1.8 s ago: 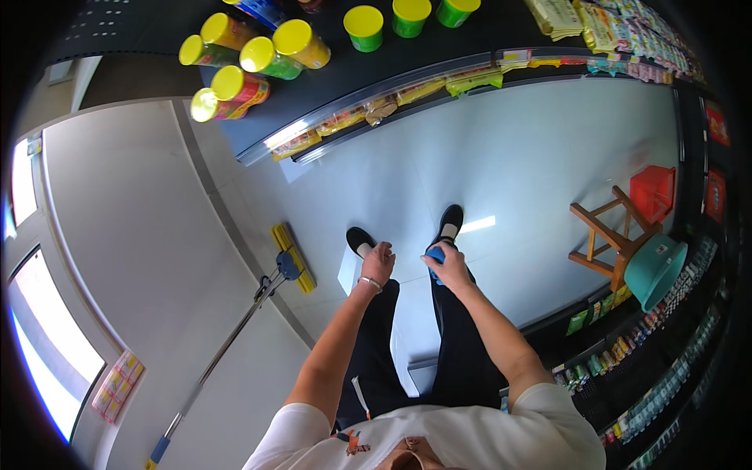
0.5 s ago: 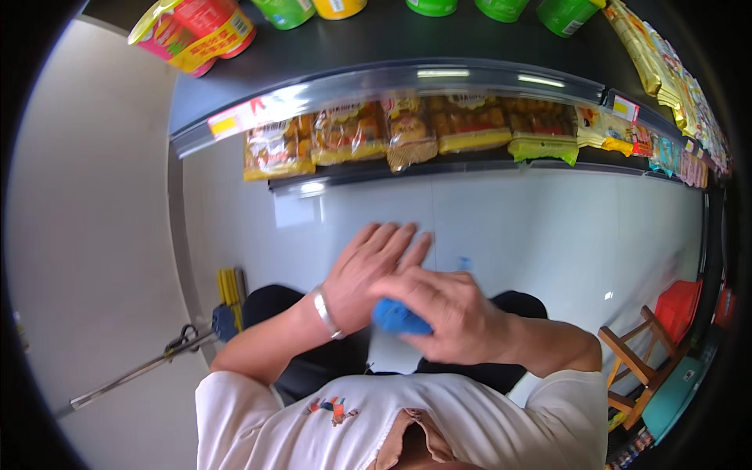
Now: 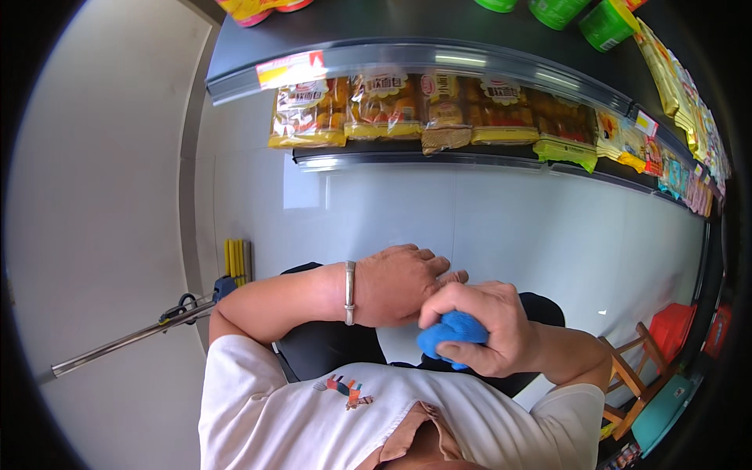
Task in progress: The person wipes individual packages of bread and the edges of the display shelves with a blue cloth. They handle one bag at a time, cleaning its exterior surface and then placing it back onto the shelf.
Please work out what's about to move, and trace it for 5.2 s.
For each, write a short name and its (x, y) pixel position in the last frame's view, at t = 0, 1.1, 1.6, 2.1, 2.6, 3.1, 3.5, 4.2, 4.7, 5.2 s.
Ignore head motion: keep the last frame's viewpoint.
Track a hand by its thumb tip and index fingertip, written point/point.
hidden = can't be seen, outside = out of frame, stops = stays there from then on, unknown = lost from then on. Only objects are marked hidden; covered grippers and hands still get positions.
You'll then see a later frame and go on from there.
blue cloth: (451, 336) (436, 257) (436, 259) (432, 250) (485, 201) (418, 224) (443, 181) (464, 202) (506, 160) (491, 184)
yellow bag of soft bread: (308, 113) (296, 102) (294, 107) (270, 117) (372, 186) (455, 236) (467, 251) (465, 258) (465, 246) (457, 239)
left hand: (428, 312)/(462, 277) (265, 95)/(272, 103) (261, 106)/(271, 107) (241, 126)/(252, 121) (320, 186)/(336, 172) (405, 227)/(417, 199) (413, 233)/(426, 205) (412, 242)/(422, 215) (426, 252)/(438, 222) (430, 244)/(434, 212)
right hand: (432, 353)/(431, 321) (437, 261)/(434, 229) (434, 258)/(433, 232) (430, 250)/(429, 225) (487, 198)/(487, 187) (432, 231)/(423, 210) (427, 214)/(437, 176) (420, 231)/(415, 213) (515, 169)/(512, 150) (499, 203)/(495, 185)

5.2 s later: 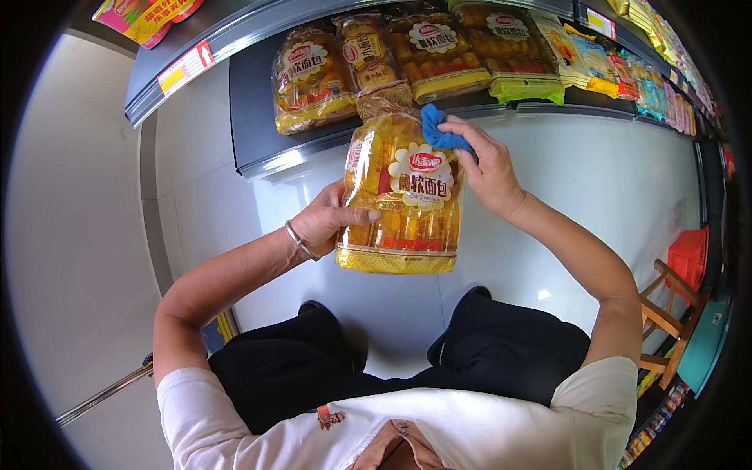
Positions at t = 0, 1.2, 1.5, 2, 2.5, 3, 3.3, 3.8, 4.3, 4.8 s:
blue cloth: (441, 130) (457, 124) (446, 188) (419, 215) (449, 170) (471, 136) (377, 137) (421, 134) (371, 171) (397, 152)
yellow bag of soft bread: (402, 194) (390, 188) (375, 171) (403, 147) (403, 178) (378, 174) (405, 195) (396, 204) (405, 219) (398, 212)
left hand: (381, 216)/(385, 182) (354, 217)/(363, 179) (350, 196)/(352, 161) (398, 232)/(376, 139) (331, 157)/(357, 158) (351, 190)/(353, 169) (385, 213)/(386, 183) (388, 230)/(385, 194) (402, 233)/(394, 201) (390, 223)/(391, 193)
right hand: (458, 151)/(444, 128) (467, 135)/(457, 116) (446, 186)/(443, 165) (415, 186)/(415, 134) (475, 160)/(432, 147) (469, 134)/(471, 98) (397, 182)/(361, 156) (443, 160)/(419, 131) (402, 209)/(366, 197) (434, 184)/(400, 173)

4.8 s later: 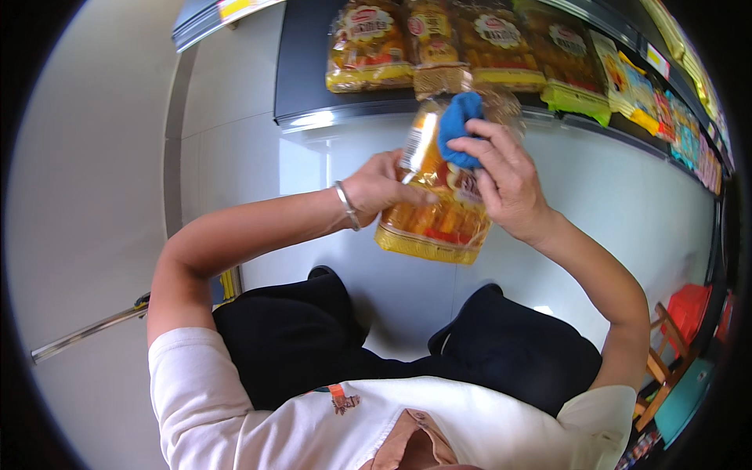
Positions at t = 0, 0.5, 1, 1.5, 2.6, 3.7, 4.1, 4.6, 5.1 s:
blue cloth: (459, 127) (443, 204) (503, 137) (495, 139) (457, 211) (468, 222) (462, 216) (471, 218) (447, 216)
yellow bag of soft bread: (444, 188) (419, 135) (423, 135) (401, 105) (276, 72) (293, 65) (278, 64) stops
yellow bag of soft bread: (369, 46) (369, 46) (369, 46) (369, 46) (369, 46) (369, 46) (369, 46) (390, 35) (393, 31)
left hand: (435, 197)/(438, 169) (393, 145)/(394, 132) (372, 132)/(385, 127) (358, 98)/(373, 95) (236, 88)/(255, 80) (274, 63)/(260, 60) (346, 53)/(328, 25) (384, 53)/(360, 33) (400, 48)/(383, 29)
right hand: (488, 168)/(460, 148) (461, 236)/(448, 234) (507, 126)/(499, 98) (490, 163)/(491, 131) (483, 221)/(461, 214) (491, 231)/(470, 222) (486, 225)/(465, 218) (491, 226)/(473, 221) (465, 225)/(446, 218)

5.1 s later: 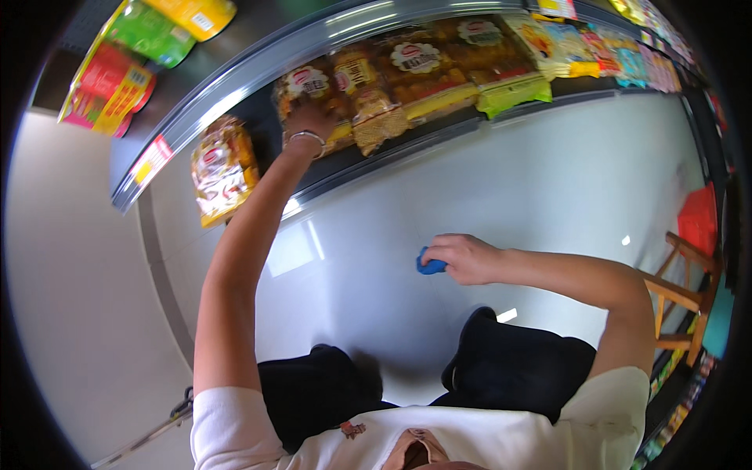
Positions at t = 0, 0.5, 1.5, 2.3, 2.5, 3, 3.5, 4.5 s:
blue cloth: (429, 262) (408, 260) (384, 187) (351, 257) (397, 204) (400, 233) (382, 173) (401, 168)
yellow bag of soft bread: (314, 106) (311, 112) (268, 191) (262, 238) (259, 244) (293, 241) (295, 250) (310, 255)
left hand: (330, 110)/(308, 96) (293, 123)/(283, 108) (285, 191)/(279, 182) (293, 232)/(289, 202) (294, 242)/(288, 203) (272, 237)/(298, 197) (293, 228)/(304, 209) (312, 236)/(321, 216)
right hand: (448, 263)/(429, 264) (427, 259)/(407, 259) (402, 186)/(379, 167) (388, 256)/(362, 259) (400, 173)/(385, 172) (377, 209)/(371, 191) (383, 176)/(379, 140) (408, 179)/(400, 154)

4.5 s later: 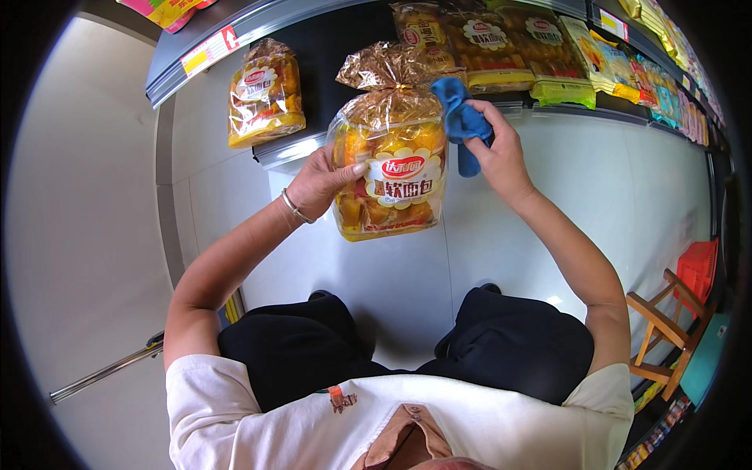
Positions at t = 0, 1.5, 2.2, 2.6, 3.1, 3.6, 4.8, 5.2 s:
blue cloth: (463, 122) (427, 167) (412, 121) (418, 122) (427, 161) (409, 154) (393, 194) (420, 230)
yellow bag of soft bread: (390, 162) (392, 165) (414, 188) (394, 162) (368, 135) (362, 120) (383, 120) (348, 94)
left hand: (363, 166)/(372, 152) (397, 185)/(396, 149) (401, 205)/(408, 171) (372, 163)/(381, 139) (343, 139)/(353, 118) (328, 112)/(341, 106) (379, 133)/(377, 119) (325, 91)/(330, 84)
right hand: (467, 134)/(465, 109) (426, 165)/(428, 125) (448, 139)/(422, 112) (455, 149)/(432, 127) (461, 167)/(443, 159) (432, 186)/(413, 175) (417, 221)/(403, 220) (437, 232)/(422, 231)

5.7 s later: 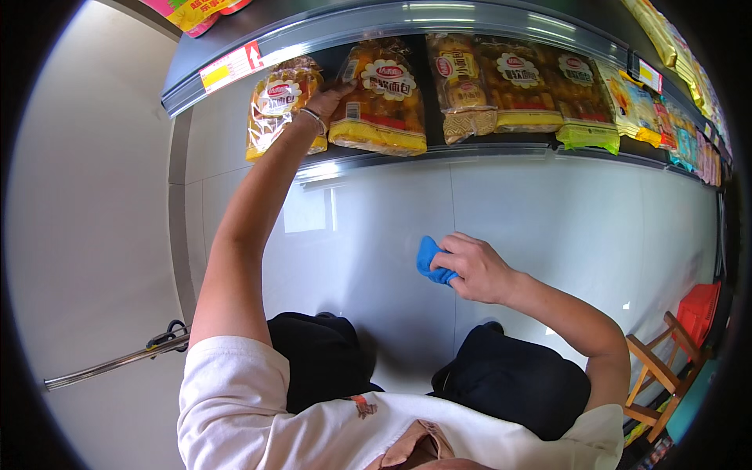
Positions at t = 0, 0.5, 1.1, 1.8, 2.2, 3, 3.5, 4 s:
blue cloth: (434, 261) (435, 261) (441, 264) (414, 255) (411, 271) (523, 200) (508, 242) (579, 205)
yellow bag of soft bread: (382, 100) (372, 104) (370, 93) (362, 86) stops
narrow gold pack of mini bread: (462, 87) (462, 87) (462, 87) (462, 87) (455, 80) (459, 189) (489, 230) (494, 242)
left hand: (356, 82)/(361, 83) (408, 159)/(411, 108) (406, 126)/(400, 89) (439, 135)/(425, 83) (479, 91)/(417, 56) (434, 213)/(432, 193) (447, 224)/(468, 217) (463, 237)/(481, 227)
right hand: (454, 272)/(442, 270) (457, 270)/(444, 268) (462, 273)/(448, 270) (431, 265)/(417, 261) (417, 285)/(411, 276) (527, 206)/(527, 187) (498, 277)/(510, 255) (569, 224)/(578, 203)

